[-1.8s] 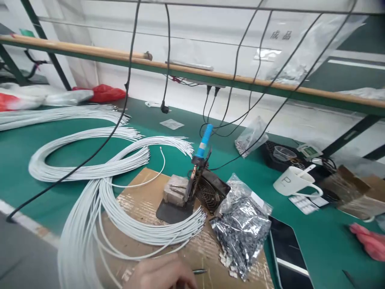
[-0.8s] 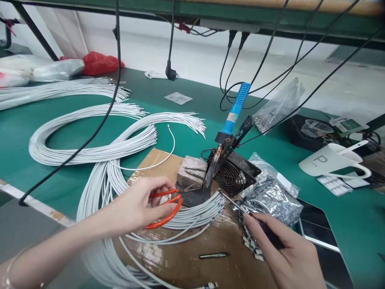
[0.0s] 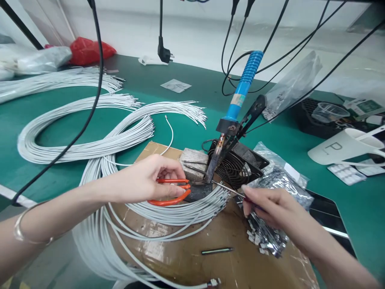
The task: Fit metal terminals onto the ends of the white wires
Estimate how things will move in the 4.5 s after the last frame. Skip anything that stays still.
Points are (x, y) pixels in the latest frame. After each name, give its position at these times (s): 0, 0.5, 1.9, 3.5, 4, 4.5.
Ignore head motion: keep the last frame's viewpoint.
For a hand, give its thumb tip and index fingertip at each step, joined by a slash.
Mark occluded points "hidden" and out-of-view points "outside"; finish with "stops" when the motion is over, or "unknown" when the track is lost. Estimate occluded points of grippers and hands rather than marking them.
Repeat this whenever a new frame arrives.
orange-handled scissors: (172, 191) (173, 191) (169, 191) hidden hidden (130, 175)
screwdriver with red and blue handle: (248, 199) (250, 192) (271, 199) hidden hidden outside
left hand: (189, 194)/(184, 193) (188, 194)/(183, 192) (165, 191)/(171, 190) unknown
right hand: (243, 189)/(247, 219) (239, 191)/(260, 201) (262, 197)/(275, 204) unknown

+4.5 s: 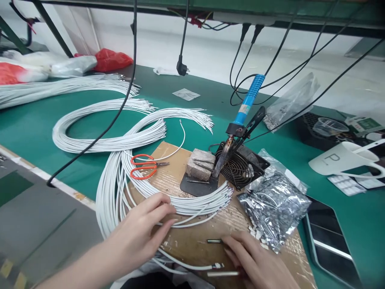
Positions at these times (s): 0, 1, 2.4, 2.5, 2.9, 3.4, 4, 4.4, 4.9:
screwdriver with red and blue handle: (242, 274) (243, 226) (239, 219) (239, 218) (238, 218) (238, 218) (238, 218) (237, 215) (235, 211)
shiny soldering iron tip: (217, 241) (218, 213) (217, 208) (217, 207) (216, 207) (217, 208) (218, 209) (215, 205) (213, 201)
left hand: (168, 217)/(177, 220) (208, 231)/(209, 236) (214, 229)/(212, 232) (215, 228)/(213, 233) (215, 231)/(212, 234) (218, 233)/(213, 234) (225, 231)/(215, 237) (215, 227)/(211, 230) (215, 221)/(208, 228)
right hand: (239, 252)/(221, 241) (212, 209)/(217, 206) (216, 205)/(218, 203) (215, 205)/(217, 202) (213, 204)/(216, 204) (214, 204)/(215, 207) (214, 204)/(216, 212) (212, 202)/(214, 204) (211, 199)/(211, 201)

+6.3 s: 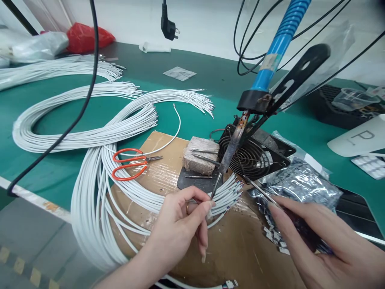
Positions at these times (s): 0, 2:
screwdriver with red and blue handle: (283, 210) (278, 189)
shiny soldering iron tip: (215, 187) (218, 178)
left hand: (216, 198)/(212, 208) (220, 178)/(220, 185)
right hand: (273, 210)/(270, 206) (276, 196)/(275, 188)

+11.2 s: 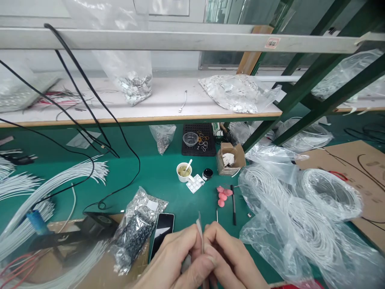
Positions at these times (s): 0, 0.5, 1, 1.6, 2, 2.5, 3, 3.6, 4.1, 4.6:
small clear bag of metal tips: (199, 233) (200, 231) (199, 227) (198, 226) (198, 228) (197, 224) (198, 216) (186, 208) (174, 203) hidden
left hand: (217, 247)/(203, 273) (209, 248)/(200, 269) (194, 255)/(199, 251) (196, 235)/(197, 258) (192, 241)/(198, 257) (198, 236)/(195, 258) (189, 221)/(177, 231) (178, 209)/(182, 208) (164, 199)/(163, 195) (157, 188)/(155, 186)

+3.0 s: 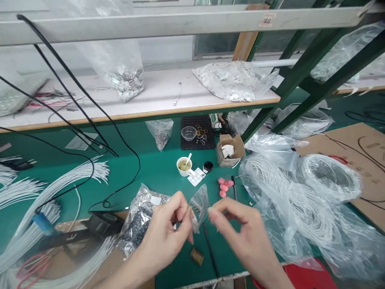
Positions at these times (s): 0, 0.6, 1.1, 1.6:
small clear bag of metal tips: (199, 207) (187, 201) (176, 197) hidden
left hand: (190, 212)/(178, 223) (179, 201)/(183, 200) (166, 193)/(165, 190) (159, 184)/(157, 182)
right hand: (210, 204)/(215, 221) (195, 184)/(188, 199) (179, 190)/(177, 193) unknown

